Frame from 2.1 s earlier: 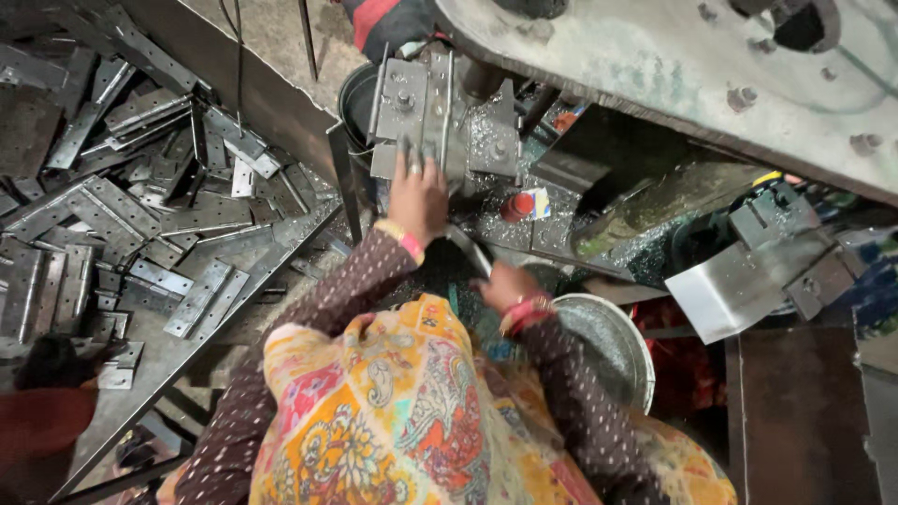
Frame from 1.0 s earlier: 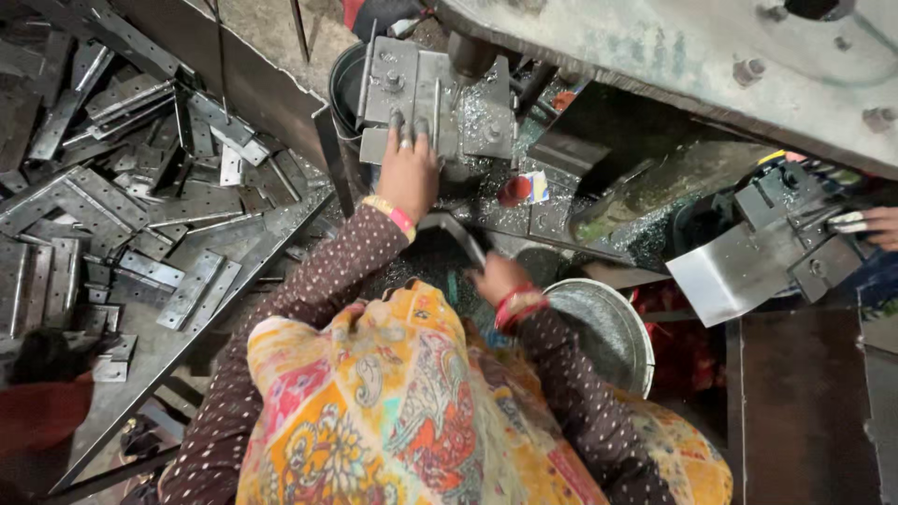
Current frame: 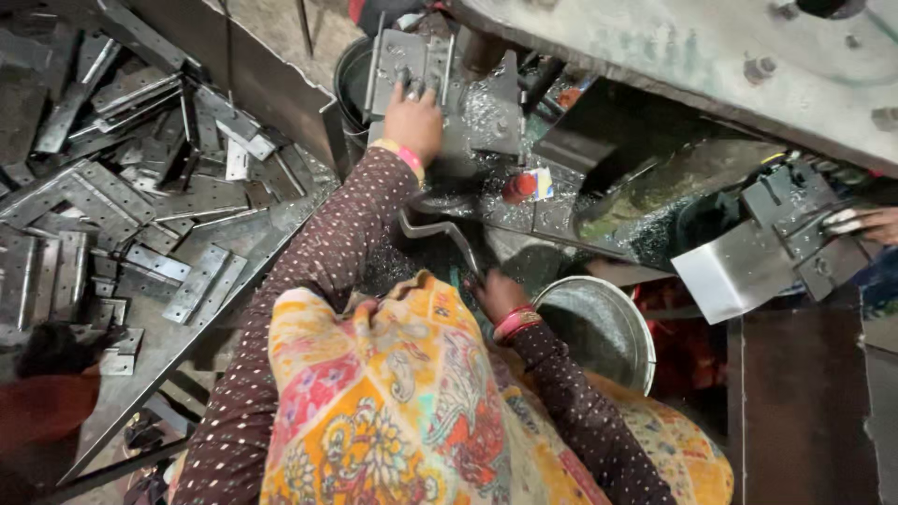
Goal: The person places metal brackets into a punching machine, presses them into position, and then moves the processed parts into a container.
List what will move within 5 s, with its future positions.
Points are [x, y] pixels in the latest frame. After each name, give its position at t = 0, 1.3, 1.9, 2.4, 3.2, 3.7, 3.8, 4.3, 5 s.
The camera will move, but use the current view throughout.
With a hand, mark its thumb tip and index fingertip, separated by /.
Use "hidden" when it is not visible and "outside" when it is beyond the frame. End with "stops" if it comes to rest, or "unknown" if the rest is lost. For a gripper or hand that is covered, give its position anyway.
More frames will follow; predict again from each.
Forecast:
steel hinge bracket: [443, 73] [418, 125] [440, 131] [442, 117] [445, 104] [443, 83] [442, 74] [441, 84] [441, 84]
steel hinge bracket: [201, 201] [201, 201] [201, 201] [201, 201] [201, 201] [201, 201] [201, 201] [183, 208] [164, 215]
left hand: [440, 125]/[437, 123] [425, 171]/[395, 127] [436, 185]/[431, 156] [435, 169]/[432, 144] [437, 156]/[436, 142] [435, 141]/[434, 137] [436, 124]/[434, 125] [401, 187]/[396, 168] [194, 212]/[197, 199]
right hand: [468, 283]/[490, 284] [468, 278]/[490, 270] [463, 280]/[484, 276] [463, 276]/[487, 279] [473, 266]/[494, 263] [470, 270]/[493, 265] [477, 263]/[500, 257] [478, 279]/[492, 274] [487, 277]/[510, 269]

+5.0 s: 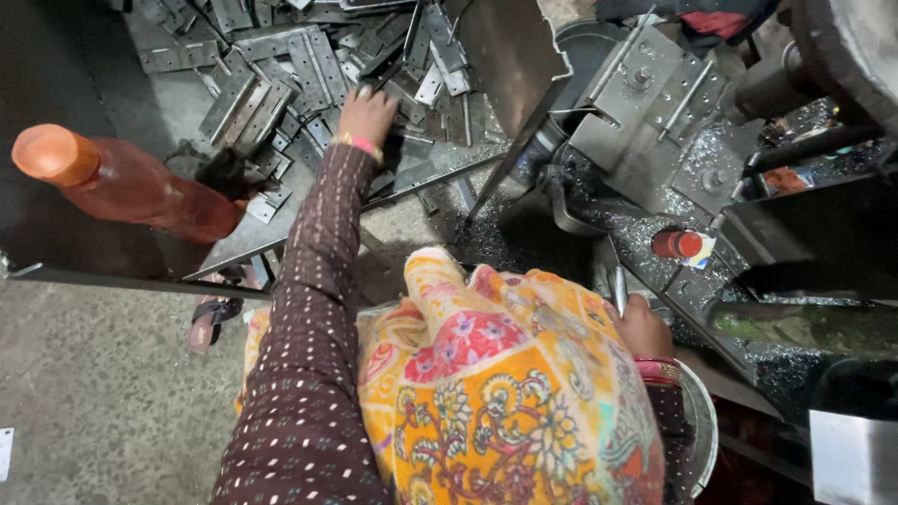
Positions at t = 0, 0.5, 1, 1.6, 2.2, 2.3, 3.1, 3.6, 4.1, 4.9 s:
steel hinge bracket: [686, 98] [686, 98] [686, 98] [686, 98] [724, 77] [720, 79] hidden hidden hidden hidden
steel hinge bracket: [382, 101] [479, 111] [655, 133] [682, 176] [696, 149] [690, 151] [696, 117] [698, 103] [689, 104] [682, 176]
left hand: [387, 109]/[394, 99] [467, 126]/[478, 112] [586, 157]/[625, 127] [651, 223]/[647, 168] [644, 190]/[653, 155] [637, 186]/[641, 164] [647, 152]/[651, 140] [646, 142]/[643, 137] [649, 139]/[647, 123] [634, 204]/[638, 192]
right hand: [605, 305]/[630, 309] [592, 301]/[617, 310] [597, 295]/[620, 305] [600, 296]/[624, 302] [583, 304]/[603, 311] [587, 301]/[605, 307] [603, 290]/[624, 296] [601, 293]/[623, 300] [588, 294]/[612, 301] [595, 292]/[619, 300]

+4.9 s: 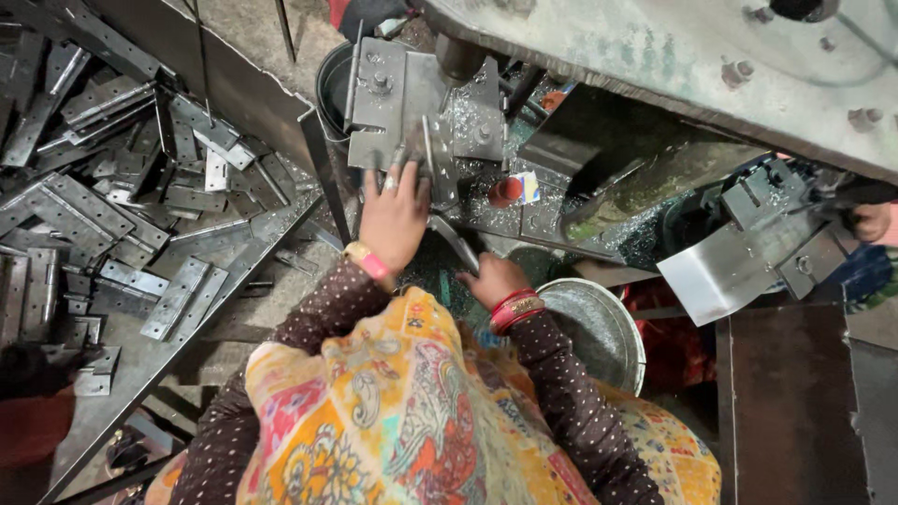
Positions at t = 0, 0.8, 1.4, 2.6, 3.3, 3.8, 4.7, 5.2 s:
steel hinge bracket: [428, 159] [409, 142] [425, 132] [422, 98] [423, 82] stops
steel hinge bracket: [87, 215] [87, 215] [87, 215] [87, 215] [57, 226] [38, 234] [140, 243] [273, 186]
left hand: [424, 194]/[423, 182] [396, 172]/[385, 134] [421, 179]/[417, 154] [417, 161]/[419, 148] [386, 186]/[385, 161] [148, 249]/[84, 224] [200, 234]/[192, 232] [285, 221]/[295, 192]
right hand: [460, 275]/[484, 269] [459, 282]/[484, 276] [458, 287]/[480, 285] [461, 290]/[478, 283] [473, 278]/[489, 273] [490, 278]/[513, 273] [475, 280]/[503, 276] [464, 283]/[491, 278]

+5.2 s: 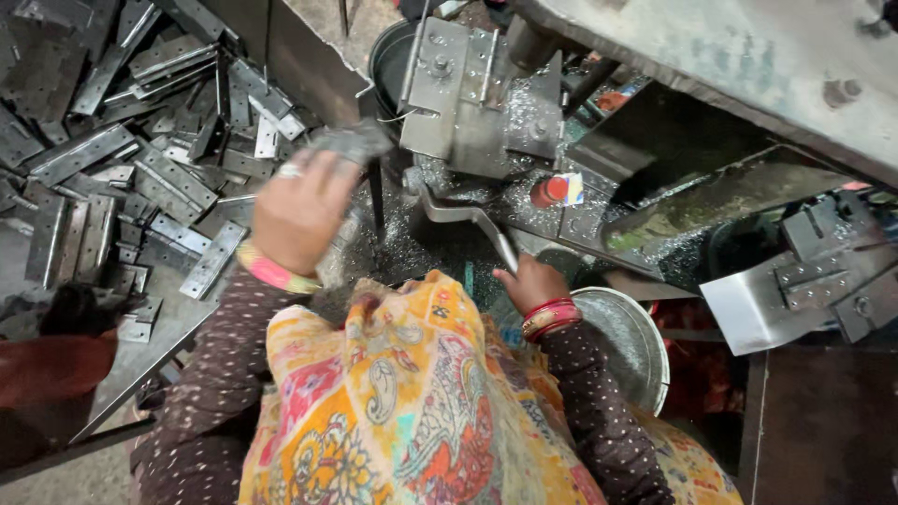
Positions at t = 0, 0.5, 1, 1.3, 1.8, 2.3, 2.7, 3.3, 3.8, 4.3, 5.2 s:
steel hinge bracket: [484, 67] [484, 67] [488, 49] [485, 52] hidden hidden hidden hidden hidden hidden hidden
steel hinge bracket: [345, 146] [483, 143] [485, 123] [481, 126] [490, 109] [490, 97] [483, 113] [482, 101] [486, 85] [490, 75] [502, 159]
left hand: [338, 186]/[352, 159] [459, 186]/[465, 157] [470, 169]/[467, 146] [467, 174]/[464, 156] [471, 150]/[468, 134] [478, 138]/[467, 122] [468, 154]/[462, 139] [468, 146]/[462, 135] [475, 127]/[471, 111] [476, 113]/[472, 103] [479, 188]/[477, 174]
right hand: [496, 273]/[523, 272] [499, 272]/[524, 270] [493, 278]/[517, 280] [493, 278]/[512, 279] [496, 275]/[516, 274] [494, 267]/[515, 267] [493, 267]/[517, 268] [487, 277]/[506, 281] [497, 261]/[521, 262] [500, 261]/[524, 262] [500, 272]/[523, 271]

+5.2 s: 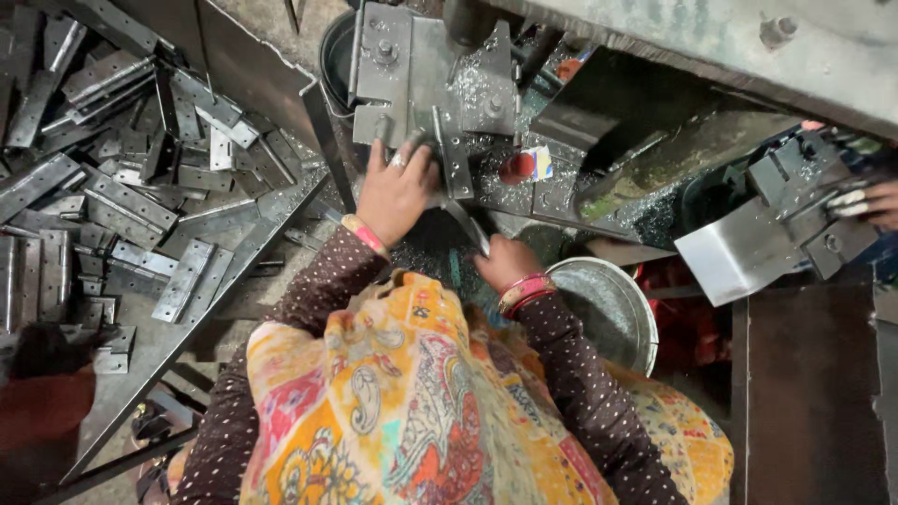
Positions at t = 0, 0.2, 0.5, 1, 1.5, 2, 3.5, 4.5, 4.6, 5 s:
steel hinge bracket: [442, 151] [429, 131] [388, 104] [426, 112] [425, 118] [424, 112] [424, 69] [425, 53] stops
left hand: [432, 180]/[428, 166] [432, 152]/[431, 134] [438, 147]/[424, 129] [434, 162]/[424, 131] [426, 165]/[418, 140] [422, 159]/[414, 136] [420, 130]/[419, 121] [207, 214]/[147, 199] [144, 230]/[101, 209] [138, 232]/[139, 231]

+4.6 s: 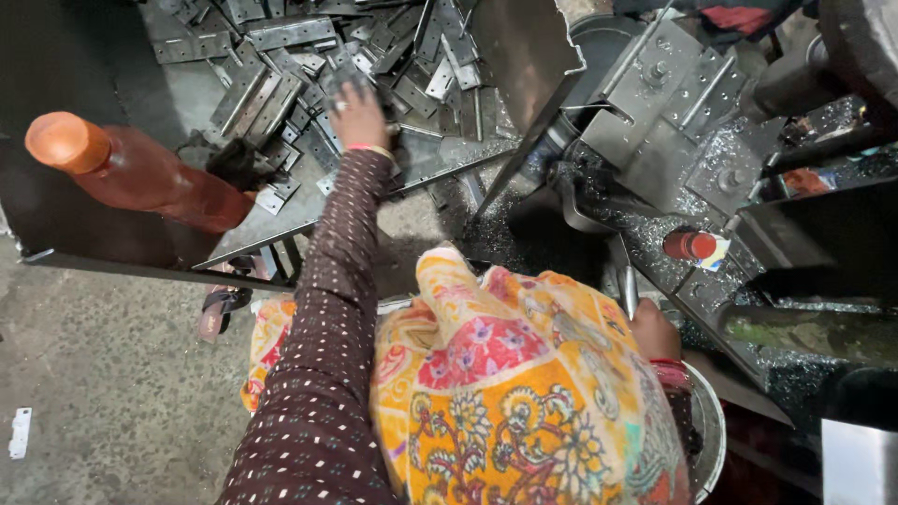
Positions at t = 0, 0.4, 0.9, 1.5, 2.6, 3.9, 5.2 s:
bent metal lever handle: [616, 245] [633, 263] [626, 258] [633, 257] [627, 260] [633, 252] [633, 261]
steel hinge bracket: [706, 91] [706, 91] [706, 91] [726, 91] hidden hidden hidden
steel hinge bracket: [347, 84] [365, 79] [615, 172] [657, 154] [665, 136] [691, 103] [654, 178]
left hand: [376, 109]/[361, 75] [369, 107]/[369, 107] [616, 221]/[647, 202] [650, 201]/[659, 176] [660, 182]/[660, 162] [683, 143]/[679, 134] [659, 222]/[668, 203]

